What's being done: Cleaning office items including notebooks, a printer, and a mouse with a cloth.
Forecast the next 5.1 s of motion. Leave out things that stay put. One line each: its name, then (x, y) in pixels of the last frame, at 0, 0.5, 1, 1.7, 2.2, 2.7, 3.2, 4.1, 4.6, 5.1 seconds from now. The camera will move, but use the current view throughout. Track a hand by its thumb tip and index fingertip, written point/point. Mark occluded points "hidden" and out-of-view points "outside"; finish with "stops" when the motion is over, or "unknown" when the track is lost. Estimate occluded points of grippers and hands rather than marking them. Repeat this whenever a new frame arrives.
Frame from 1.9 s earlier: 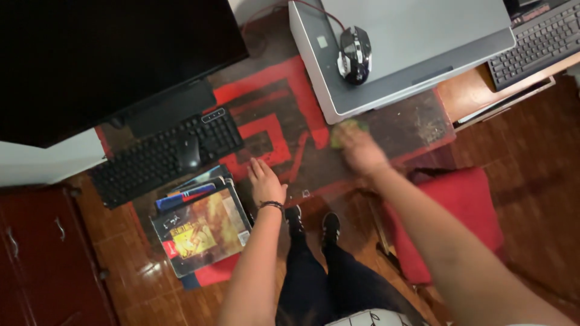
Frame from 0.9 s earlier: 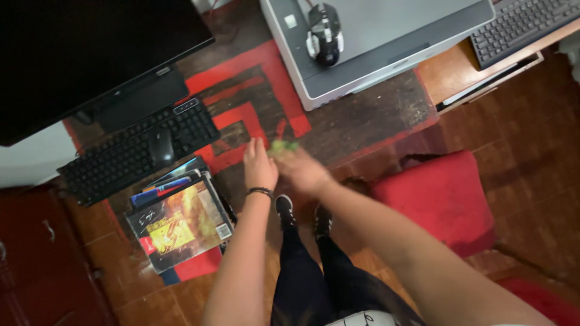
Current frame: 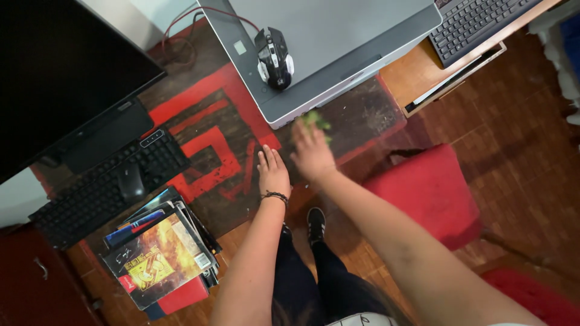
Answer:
green cloth: (315, 124) (361, 93) (372, 105) (253, 173) (191, 138) (179, 121) (163, 105) (162, 102) (202, 78) (228, 137)
left hand: (291, 185)/(272, 149) (293, 187)/(273, 149) (293, 185)/(274, 148) (235, 183)/(213, 167) (231, 193)/(197, 174) (231, 192)/(195, 173) (232, 189)/(193, 173) stops
right hand: (297, 153)/(302, 124) (362, 111)/(346, 93) (345, 121)/(362, 96) (257, 198)/(238, 186) (199, 162)/(178, 146) (195, 150)/(168, 134) (174, 129)/(147, 116) (167, 134)/(150, 108) (198, 106)/(192, 75) (230, 171)/(218, 141)

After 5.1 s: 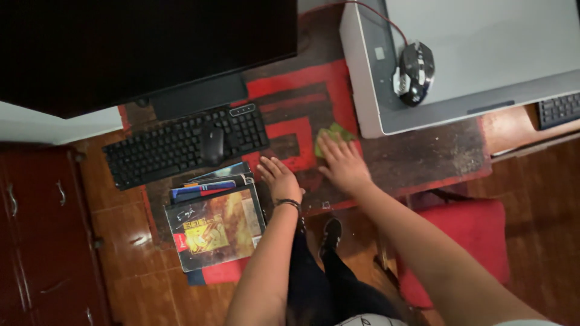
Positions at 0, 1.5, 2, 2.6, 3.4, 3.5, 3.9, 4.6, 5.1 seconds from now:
green cloth: (333, 137) (393, 165) (486, 154) (446, 168) (324, 230) (307, 238) (285, 238) (360, 161) hidden
yellow printed mouse pad: (216, 227) (216, 227) (216, 227) (216, 227) (216, 227) (216, 227) (226, 230) (310, 124) (325, 125)
left hand: (304, 189)/(271, 158) (350, 196)/(337, 160) (356, 203)/(345, 158) (356, 203)/(345, 159) (243, 216)/(237, 214) (208, 229)/(188, 223) (197, 237)/(191, 240) (277, 129)/(270, 121) (332, 159)/(322, 128)
right hand: (320, 170)/(320, 137) (382, 191)/(379, 164) (453, 162)/(481, 144) (435, 191)/(431, 168) (305, 213)/(311, 210) (285, 225)/(289, 216) (264, 225)/(271, 216) (363, 141)/(359, 132) (358, 156)/(362, 134)

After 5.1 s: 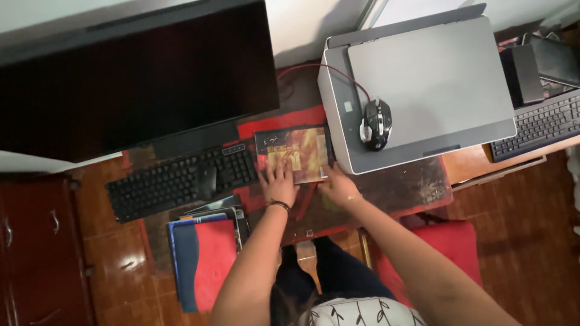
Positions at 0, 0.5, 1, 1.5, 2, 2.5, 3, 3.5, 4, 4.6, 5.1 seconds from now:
green cloth: hidden hidden hidden hidden hidden (316, 214) (333, 220) (324, 224) (260, 253) (235, 260) (272, 241)
yellow printed mouse pad: (293, 155) (293, 146) stops
black and silver wired gaming mouse: (376, 124) (376, 124) (357, 118) (300, 137) (311, 145) stops
plain black mouse: (207, 180) (207, 180) (207, 180) (207, 180) (192, 175) (209, 169) (283, 149) (279, 150) (279, 150) (279, 150) hidden
red and navy notebook: (206, 264) (206, 264) (206, 264) (206, 264) (206, 264) (206, 264) (206, 264) (206, 264) (201, 263) (209, 257) (210, 242)
left hand: (298, 188)/(288, 159) (299, 170)/(289, 150) (282, 188)/(283, 163) (237, 207)/(234, 187) (206, 190)/(178, 175) (219, 181)/(192, 164) (294, 162)/(270, 140) (274, 176)/(258, 155) (178, 243)/(162, 236) (186, 242)/(176, 238) outside/(165, 278)
right hand: (320, 186)/(324, 165) (371, 141)/(405, 129) (351, 135)/(373, 130) (291, 155)/(312, 141) (293, 170)/(308, 162) (310, 199)/(320, 186) (323, 205)/(327, 196) (309, 210)/(309, 206) (243, 243)/(239, 235) (220, 240)/(226, 239) (265, 213)/(258, 209)

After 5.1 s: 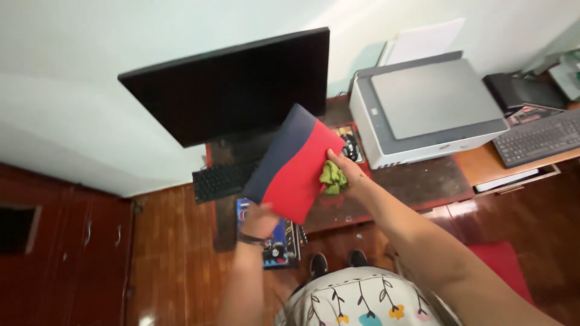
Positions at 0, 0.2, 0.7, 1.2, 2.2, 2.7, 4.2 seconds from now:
green cloth: (333, 177) (355, 167) (353, 97) (349, 95) (369, 95) hidden (361, 182)
red and navy notebook: (295, 164) (306, 153) (354, 131) (375, 128) (331, 103) (364, 111) (338, 165)
left hand: (271, 203)/(272, 172) (294, 183)/(290, 167) (340, 164)/(337, 141) (357, 159)/(353, 136) (321, 147)/(315, 125) (346, 155)/(359, 121) (341, 205)/(342, 168)
right hand: (329, 150)/(322, 155) (345, 144)/(349, 147) (362, 113)/(347, 96) (353, 110)/(339, 104) (376, 114)/(360, 100) (383, 82)/(372, 77) (341, 157)/(335, 161)

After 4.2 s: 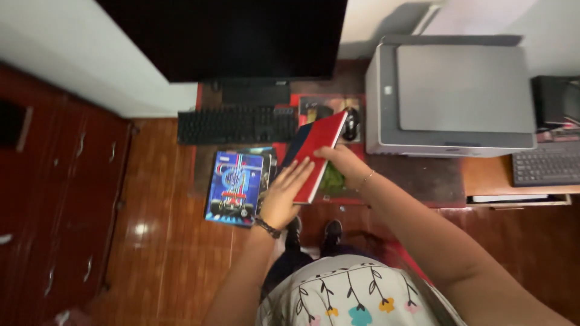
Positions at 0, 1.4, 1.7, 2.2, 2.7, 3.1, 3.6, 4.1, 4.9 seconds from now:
green cloth: (332, 179) (282, 231) (280, 232) (288, 207) (298, 176) (300, 181) (302, 188) (308, 185) (323, 172)
red and navy notebook: (311, 156) (252, 193) (254, 195) (256, 191) (267, 180) (265, 189) (267, 190) (265, 191) (267, 198)
stack of notebooks: (238, 187) (260, 154) (264, 157) (266, 157) (267, 164) (272, 175) (274, 176) (272, 178) (273, 188)
thin notebook: hidden hidden hidden hidden hidden hidden hidden (272, 165) (295, 165)
left hand: (302, 200)/(311, 162) (239, 192)/(228, 190) (243, 194)/(227, 189) (244, 190)/(237, 171) (253, 183)/(243, 147) (257, 184)/(244, 140) (260, 187)/(252, 152) (257, 188)/(250, 154) (256, 195)/(253, 168)
right hand: (316, 148)/(312, 149) (262, 203)/(286, 199) (262, 209)/(283, 202) (271, 210)/(287, 182) (280, 185)/(293, 150) (283, 185)/(293, 164) (286, 195)/(299, 158) (300, 183)/(296, 168) (323, 161)/(317, 154)

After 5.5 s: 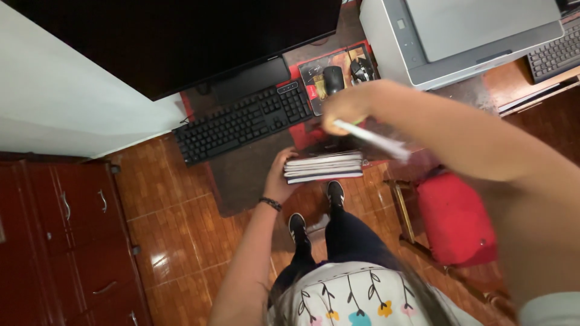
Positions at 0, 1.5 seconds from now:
green cloth: (349, 123) (432, 207)
red and navy notebook: (324, 178) (383, 171)
stack of notebooks: (324, 167) (409, 128)
left hand: (307, 177)/(297, 155) (369, 168)/(360, 129)
right hand: (342, 131)/(347, 133) (409, 190)/(424, 157)

